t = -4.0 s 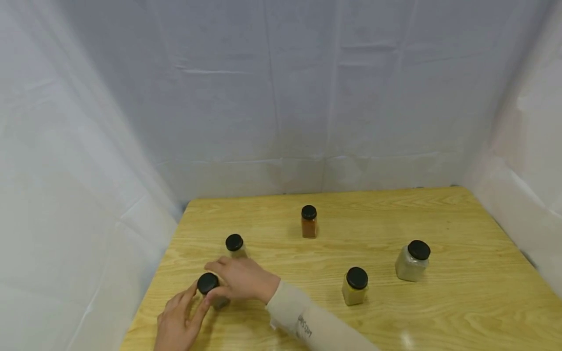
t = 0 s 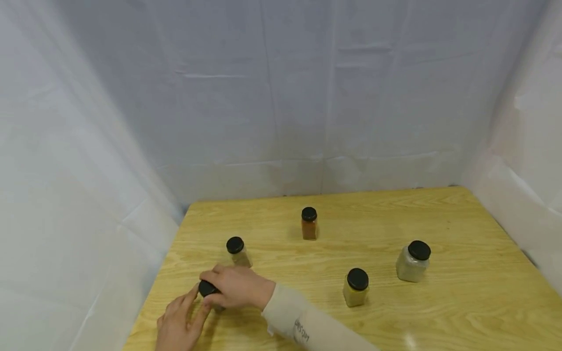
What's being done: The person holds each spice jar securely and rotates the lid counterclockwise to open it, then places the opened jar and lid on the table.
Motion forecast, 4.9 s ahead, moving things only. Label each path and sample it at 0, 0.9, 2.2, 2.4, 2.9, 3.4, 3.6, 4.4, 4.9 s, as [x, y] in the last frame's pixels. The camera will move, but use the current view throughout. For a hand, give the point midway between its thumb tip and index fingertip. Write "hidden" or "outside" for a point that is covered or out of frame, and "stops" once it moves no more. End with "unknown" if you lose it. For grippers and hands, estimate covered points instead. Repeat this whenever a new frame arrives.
right hand: [197, 285] [209, 281] [205, 281] [205, 282] [205, 281] [203, 282] stops

